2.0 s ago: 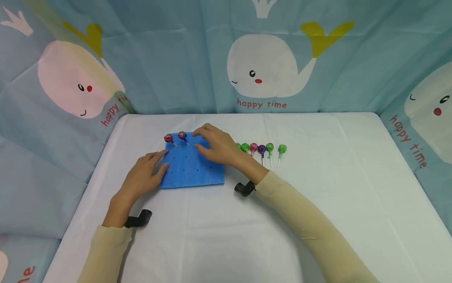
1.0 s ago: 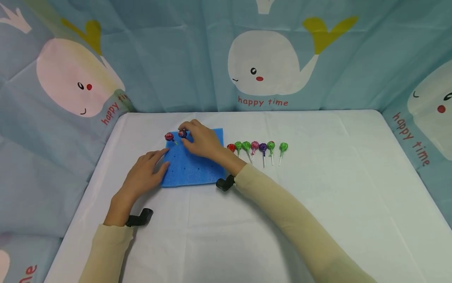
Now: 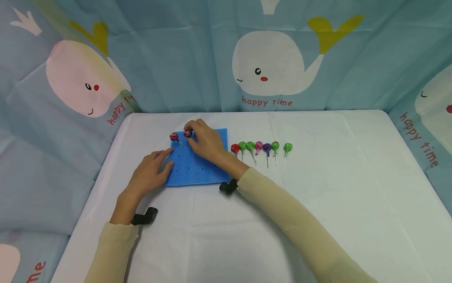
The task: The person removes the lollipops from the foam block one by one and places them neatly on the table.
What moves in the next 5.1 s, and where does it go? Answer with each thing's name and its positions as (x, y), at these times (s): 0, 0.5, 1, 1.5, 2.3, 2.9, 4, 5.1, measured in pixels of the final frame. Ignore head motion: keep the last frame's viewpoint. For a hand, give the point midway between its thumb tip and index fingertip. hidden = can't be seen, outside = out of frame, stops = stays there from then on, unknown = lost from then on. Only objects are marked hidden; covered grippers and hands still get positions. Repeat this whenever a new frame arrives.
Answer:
purple lollipop: (188, 134) (193, 134) (209, 136) (228, 138) (254, 140) (273, 146) (295, 147) (294, 147)
right hand: (180, 134) (185, 133) (202, 135) (222, 137) (248, 141) (267, 145) (290, 147) (290, 147)

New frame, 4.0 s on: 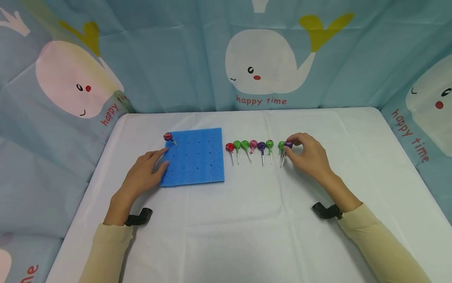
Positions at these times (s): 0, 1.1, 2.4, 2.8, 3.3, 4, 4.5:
right hand: (284, 145) (284, 145) (278, 141) (267, 140) (247, 142) (223, 142) (208, 140)

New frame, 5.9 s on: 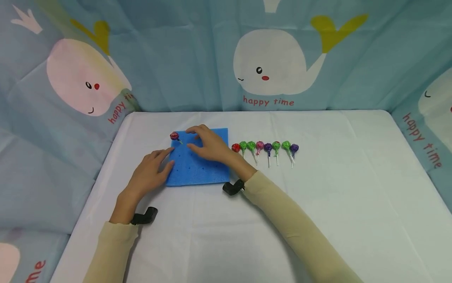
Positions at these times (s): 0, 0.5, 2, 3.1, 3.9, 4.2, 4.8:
red lollipop with yellow stick: (174, 137) (174, 137) (177, 134) (200, 134) (224, 138) (231, 139) (247, 140)
right hand: (180, 139) (170, 136) (168, 134) (192, 133) (217, 138) (224, 139) (242, 140)

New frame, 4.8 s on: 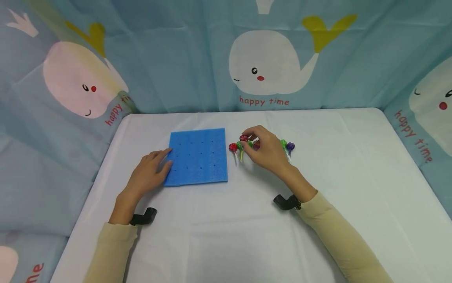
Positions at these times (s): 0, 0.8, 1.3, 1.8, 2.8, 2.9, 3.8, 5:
red lollipop with yellow stick: (244, 139) (267, 141) (278, 144) (291, 145) (300, 145) (299, 145) (298, 148) (298, 150)
right hand: (239, 139) (262, 141) (274, 144) (287, 144) (296, 144) (296, 145) (297, 146) (307, 131)

